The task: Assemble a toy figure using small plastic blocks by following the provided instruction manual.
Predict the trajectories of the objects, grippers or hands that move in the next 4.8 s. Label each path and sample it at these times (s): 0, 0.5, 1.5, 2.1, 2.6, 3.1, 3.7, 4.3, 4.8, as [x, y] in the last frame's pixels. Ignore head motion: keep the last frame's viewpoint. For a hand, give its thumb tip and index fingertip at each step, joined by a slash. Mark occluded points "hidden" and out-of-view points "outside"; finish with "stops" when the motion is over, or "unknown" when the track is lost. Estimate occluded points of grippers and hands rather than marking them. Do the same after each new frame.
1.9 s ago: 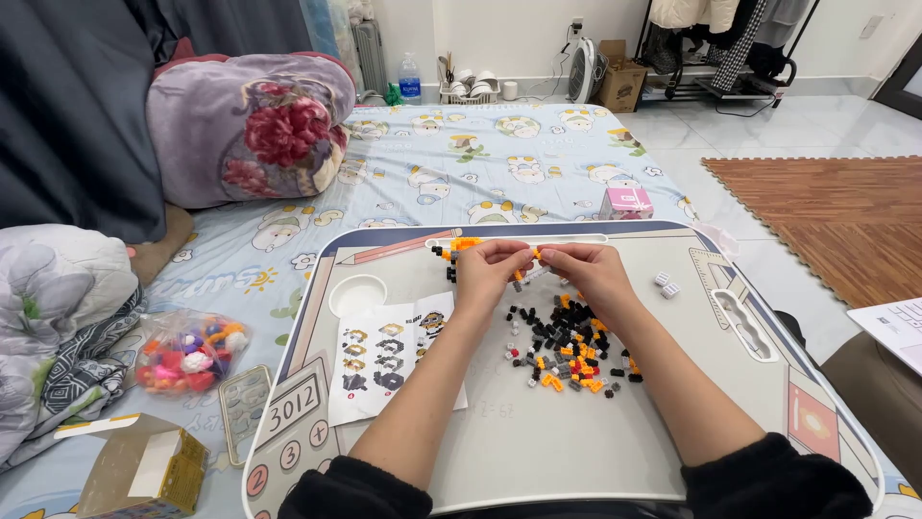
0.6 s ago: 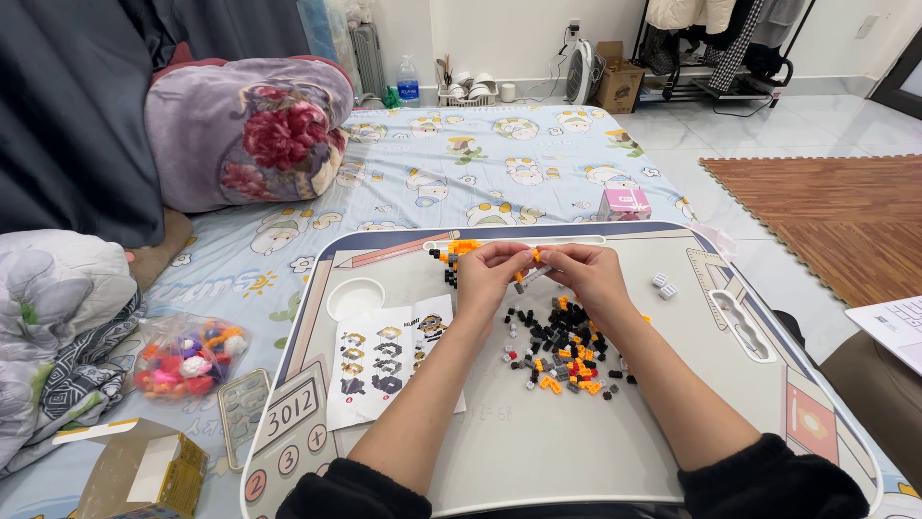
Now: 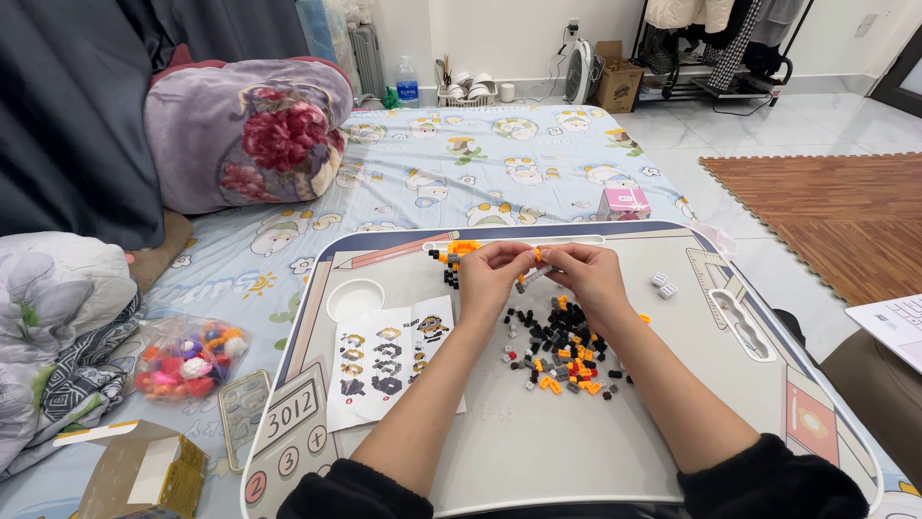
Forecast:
small orange block: hidden hidden hidden [575, 293] [565, 255] [573, 244] [567, 242] [563, 241] [546, 258]
right hand: [539, 254]/[536, 249] [538, 251]/[532, 248] [540, 260]/[538, 255] [580, 301]/[580, 292] [568, 268]/[566, 256] [576, 242]/[573, 233] [572, 246]/[571, 231] [565, 247]/[564, 235] [549, 258]/[546, 249]

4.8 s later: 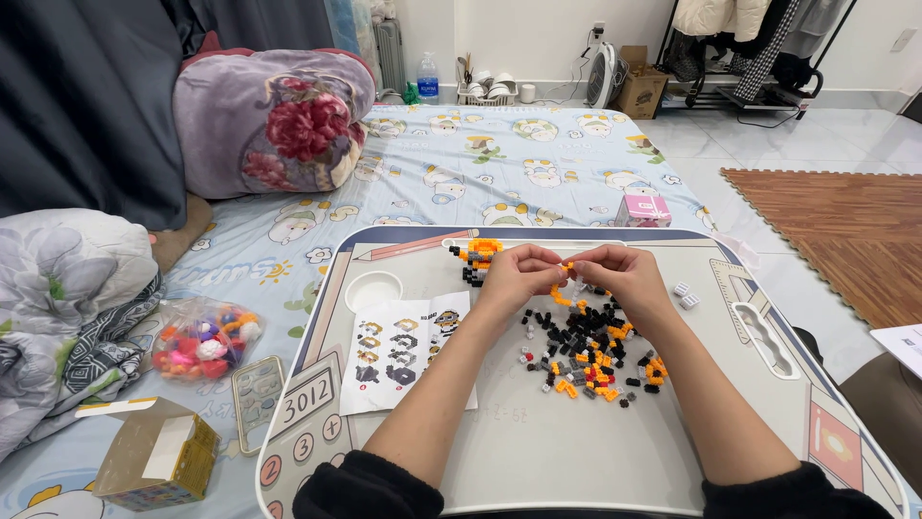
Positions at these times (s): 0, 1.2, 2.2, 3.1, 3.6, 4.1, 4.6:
left hand: [566, 280]/[562, 263] [567, 268]/[560, 256] [569, 265]/[561, 251] [569, 263]/[561, 250] stops

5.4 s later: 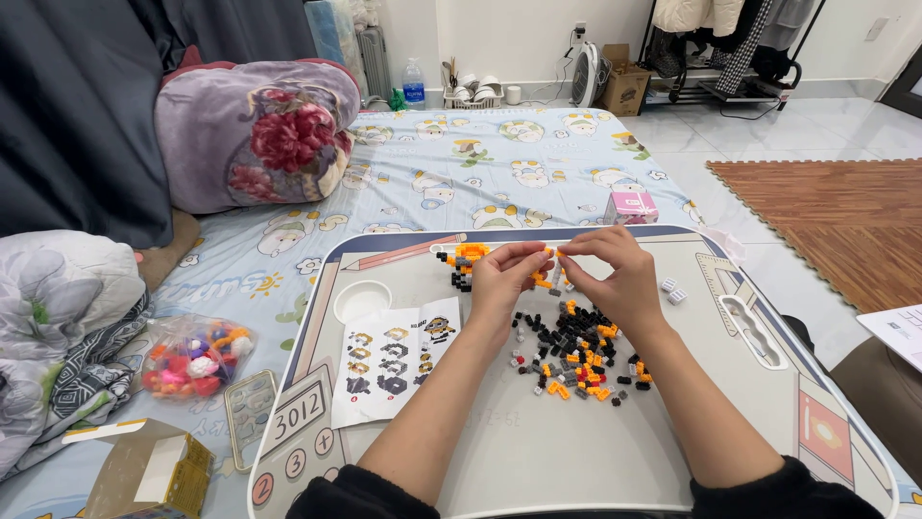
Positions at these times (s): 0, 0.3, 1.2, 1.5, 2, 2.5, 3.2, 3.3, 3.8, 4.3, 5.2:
left hand: [548, 255]/[544, 246] [551, 258]/[547, 247] [552, 259]/[548, 249] [553, 260]/[548, 249] [557, 261]/[548, 251] [546, 253]/[539, 244] [552, 263]/[554, 265] stops

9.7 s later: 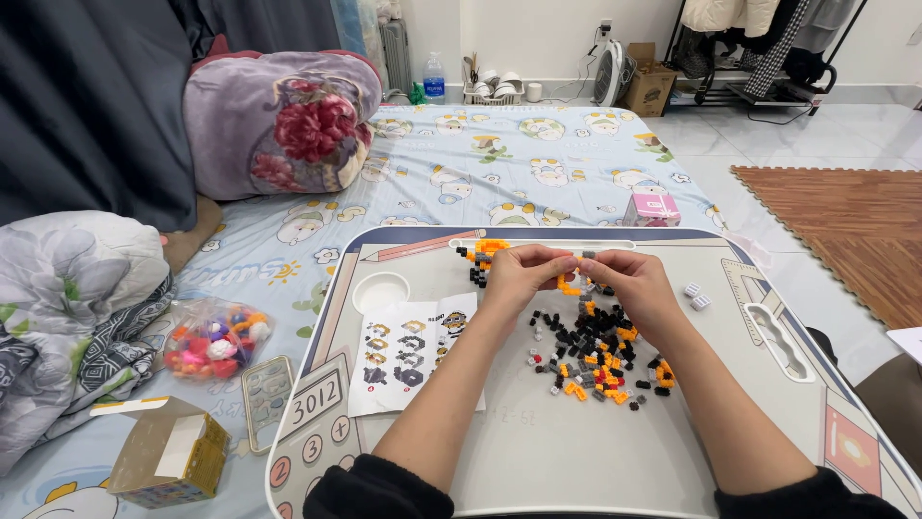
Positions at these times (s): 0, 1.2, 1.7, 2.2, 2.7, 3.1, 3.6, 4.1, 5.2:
left hand: [580, 261]/[573, 255] [569, 273]/[564, 266] [564, 271]/[559, 264] [569, 270]/[561, 261] [573, 272]/[564, 260] [574, 275]/[565, 260] [577, 280]/[574, 266] [578, 280]/[575, 267] [568, 276]/[563, 259]
right hand: [576, 262]/[576, 264] [612, 298]/[608, 294] [587, 314]/[584, 305] [583, 312]/[578, 308] [587, 306]/[583, 297] [594, 277]/[590, 267] [599, 268]/[589, 259] [599, 265]/[594, 260] [594, 302]/[596, 297]

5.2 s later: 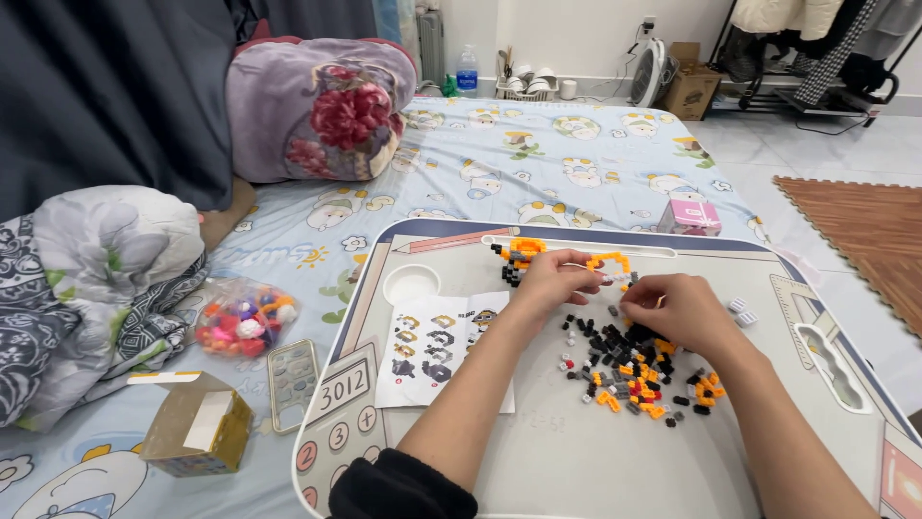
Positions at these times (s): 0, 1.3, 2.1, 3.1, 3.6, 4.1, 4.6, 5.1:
small gray block: [624, 306] [620, 287] [613, 285] hidden hidden hidden hidden hidden
left hand: [601, 280]/[596, 263] [606, 280]/[602, 265] [611, 282]/[605, 261] [610, 287]/[606, 275] [612, 288]/[608, 278] [612, 287]/[610, 275] [612, 287]/[611, 276] [607, 295]/[610, 283]
right hand: [625, 309]/[627, 304] [627, 287]/[621, 276] [622, 261]/[610, 259] [616, 263]/[607, 261] [619, 261]/[613, 262] [618, 261]/[615, 259] [618, 260]/[616, 257] [615, 277]/[615, 265]

